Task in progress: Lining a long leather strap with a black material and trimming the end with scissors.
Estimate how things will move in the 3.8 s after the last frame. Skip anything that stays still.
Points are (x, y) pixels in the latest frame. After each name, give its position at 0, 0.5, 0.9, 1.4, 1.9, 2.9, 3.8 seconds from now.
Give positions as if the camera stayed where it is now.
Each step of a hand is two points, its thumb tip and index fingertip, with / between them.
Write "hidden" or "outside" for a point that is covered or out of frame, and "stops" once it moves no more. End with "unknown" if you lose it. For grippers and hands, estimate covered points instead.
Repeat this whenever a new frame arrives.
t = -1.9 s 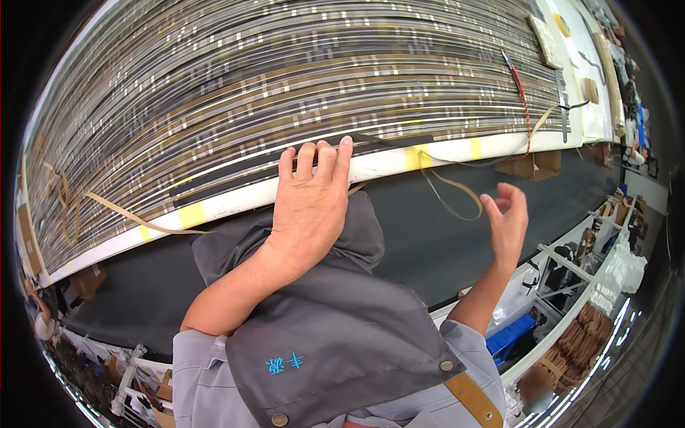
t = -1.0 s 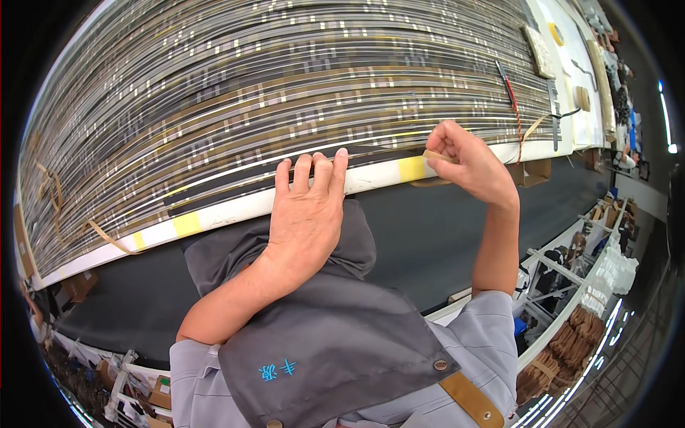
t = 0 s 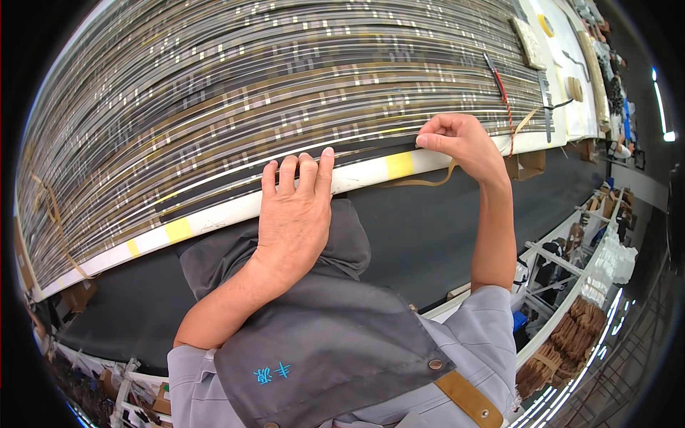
long black lining strip: (380, 151) (378, 147) (374, 148) (376, 148) (395, 140) (423, 134) (434, 137)
tan backing paper strip: (428, 182) (427, 180) (433, 171) (429, 173) (428, 173) (452, 164) (456, 169)
right hand: (417, 138)/(423, 142) (415, 130)/(425, 138) (413, 132)/(425, 142) (412, 132)/(425, 141) (410, 131)/(423, 141) (448, 147)/(451, 137) (471, 148)/(477, 151)

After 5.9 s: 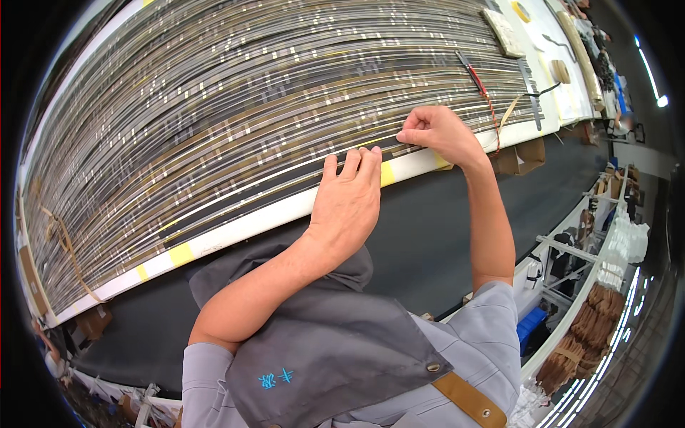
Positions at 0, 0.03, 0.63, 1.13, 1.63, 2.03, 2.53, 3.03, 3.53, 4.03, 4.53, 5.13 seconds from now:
red-handled thread snips: (470, 70) (470, 70) (470, 70) (470, 70) (463, 68) (514, 58) (473, 182) (413, 171) (401, 164) (400, 162) (401, 165) (531, 81)
long black lining strip: (390, 144) (390, 144) (391, 144) (412, 138) (425, 150) (450, 140) (455, 137) (449, 140) (449, 145) (449, 147) (448, 137) (457, 169)
tan backing paper strip: (444, 167) (444, 167) (444, 167) (444, 167) (442, 165) (439, 166) (445, 163) (440, 155) (442, 160) (442, 162) (441, 156) (408, 193)
left hand: (368, 186)/(374, 148) (368, 186)/(374, 148) (372, 180)/(379, 143) (380, 175)/(384, 140) (401, 149)/(395, 137) (415, 132)/(415, 132) (419, 131)/(415, 130) (418, 140)/(416, 133) (415, 144)/(414, 132) (415, 146)/(413, 133) (418, 146)/(412, 126) (442, 174)/(426, 165)
right hand: (399, 136)/(410, 138) (399, 137)/(410, 138) (397, 135)/(409, 138) (432, 118)/(438, 117) (466, 83)/(472, 84) (508, 79)/(502, 74) (487, 179)/(468, 174) (429, 176)/(423, 176) (400, 173)/(407, 172) (396, 170)/(405, 171) (401, 175)/(410, 171) (527, 90)/(519, 89)

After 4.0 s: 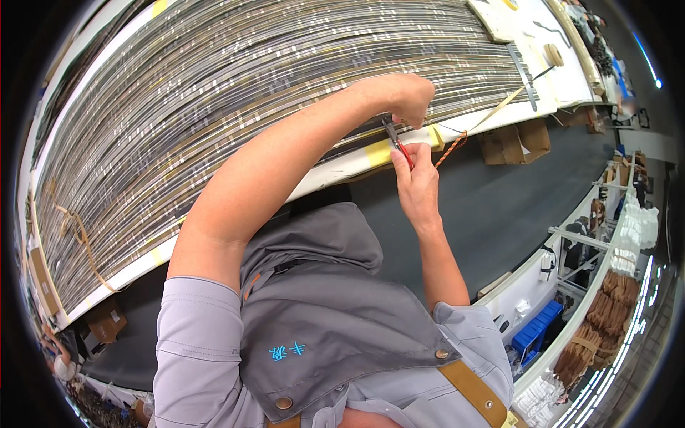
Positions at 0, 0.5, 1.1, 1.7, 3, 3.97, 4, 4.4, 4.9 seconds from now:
red-handled thread snips: (398, 143) (400, 147) (512, 57) (466, 58) (456, 51) stops
long black lining strip: (443, 126) (441, 117) (451, 143) (347, 178) (373, 167) (388, 191) (386, 189) (397, 178) (338, 177)
tan backing paper strip: (439, 141) (437, 136) (407, 170) (334, 184) (332, 198) (211, 257) (267, 205) (209, 207) (116, 262)
left hand: (411, 128)/(409, 116) (414, 128)/(407, 109) (437, 148)/(421, 142) (306, 209)/(303, 188) (303, 224)/(299, 224) (101, 316)/(99, 309) (81, 316)/(82, 311) (107, 250)/(107, 259) (47, 291)/(48, 284)
right hand: (395, 150)/(404, 152) (400, 154)/(409, 152) (509, 64)/(502, 65) (374, 185)/(374, 175) (456, 62)/(464, 56) (355, 218)/(349, 205) (357, 207)/(355, 201) (370, 183)/(369, 191) (314, 193)/(322, 200)

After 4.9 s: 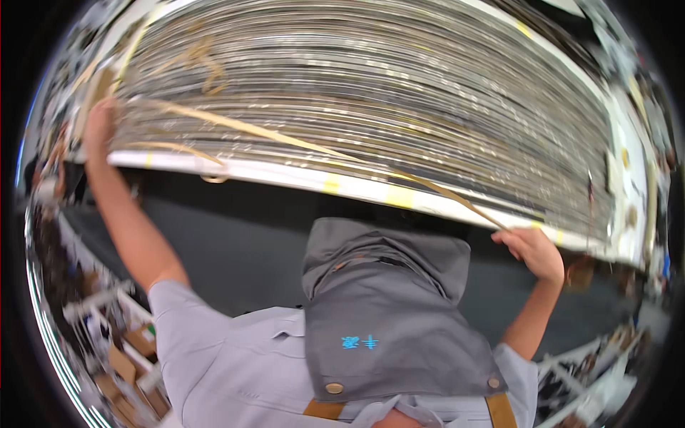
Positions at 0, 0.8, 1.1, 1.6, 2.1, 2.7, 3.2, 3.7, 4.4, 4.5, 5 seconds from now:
long black lining strip: (524, 240) (536, 249) (531, 250) (533, 254) (537, 263) (537, 260) (534, 262) (543, 237) (525, 233) (525, 232) (557, 227)
tan backing paper strip: (310, 147) (415, 123) (463, 238) (455, 245) (453, 251) (455, 251) (458, 258) (442, 235) (409, 206) (409, 205) (428, 194)
left hand: (129, 93)/(134, 89) (438, 221)/(458, 194) (420, 232)/(415, 231) (408, 239)/(404, 239) (407, 245)/(402, 245) (404, 247)/(399, 246) (405, 254)/(400, 254) (402, 230)/(392, 230) (359, 188)/(355, 189) (359, 191)/(358, 188) (321, 168)/(330, 160)
right hand: (506, 238)/(499, 245) (440, 220)/(444, 226) (571, 221)/(571, 223) (641, 224)/(637, 226) (634, 232)/(637, 233) (608, 232)/(608, 236) (596, 211)/(599, 213) (483, 235)/(488, 213) (456, 227)/(457, 218) (459, 219)/(460, 210) (504, 229)/(509, 215)

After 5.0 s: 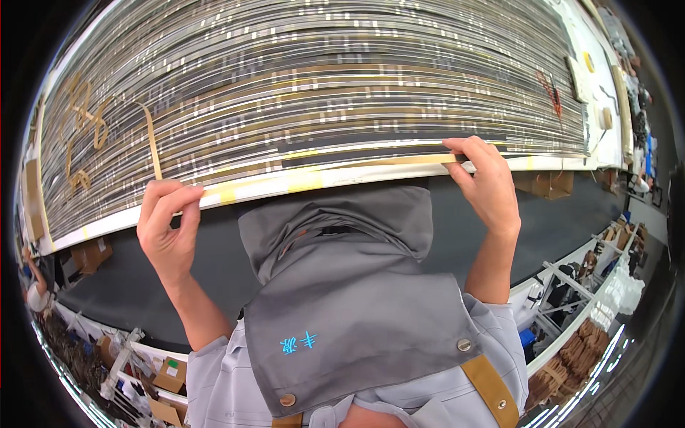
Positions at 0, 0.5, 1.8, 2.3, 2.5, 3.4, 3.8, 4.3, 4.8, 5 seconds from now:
long black lining strip: (519, 158) (550, 165) (563, 192) (466, 197) (432, 195) (396, 167) (378, 166) (415, 164) (266, 180) (270, 176)
tan backing paper strip: (326, 168) (328, 156) (269, 125) (166, 187) (158, 210) (169, 176) (138, 188) (147, 188) (144, 189) (151, 187)
left hand: (196, 198)/(196, 188) (155, 192)/(156, 181) (86, 170)/(91, 161) (41, 151)/(43, 140) (41, 142)/(41, 129) (192, 221)/(197, 221) (160, 233)/(168, 232) (197, 220)/(205, 222) (255, 185)/(268, 188) (267, 186)/(281, 189)
right hand: (447, 165)/(449, 147) (481, 161)/(482, 161) (479, 211)/(485, 206) (336, 239)/(347, 234) (285, 240)/(293, 235) (228, 220)/(238, 215) (194, 237)/(206, 232) (227, 203)/(235, 199) (279, 203)/(276, 179) (278, 200)/(276, 176)

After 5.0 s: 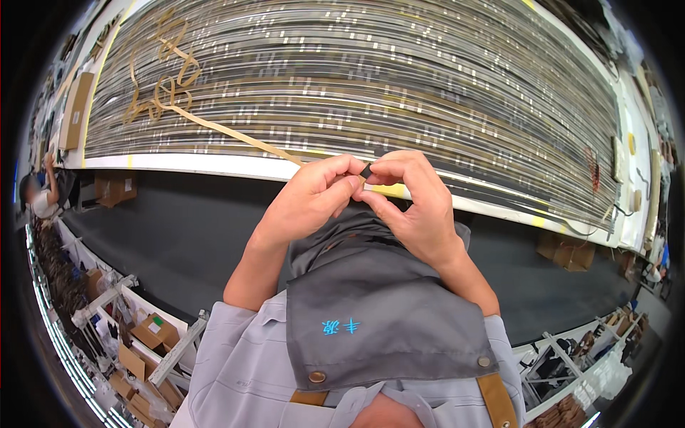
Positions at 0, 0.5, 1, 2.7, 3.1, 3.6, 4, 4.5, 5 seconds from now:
long black lining strip: (366, 171) (500, 205) (430, 177) (386, 168) (410, 147) (393, 151) (384, 150) (385, 153) (402, 155)
tan backing paper strip: (244, 138) (257, 134) (383, 206) (383, 226) (387, 217) (394, 197) (394, 196) (394, 197) (398, 201)
left hand: (359, 179)/(368, 186) (344, 181)/(354, 186) (331, 210)/(337, 217) (363, 173)/(362, 170) (360, 145)/(361, 142) (360, 144)/(362, 140) (361, 142)/(362, 139) (374, 143)/(364, 139) (375, 143)/(363, 138)
right hand: (367, 194)/(377, 172) (367, 182)/(374, 177) (482, 177)/(480, 187) (402, 176)/(405, 182) (421, 141)/(424, 155) (404, 147)/(409, 158) (395, 143)/(403, 155) (395, 144)/(403, 152) (429, 153)/(436, 156)

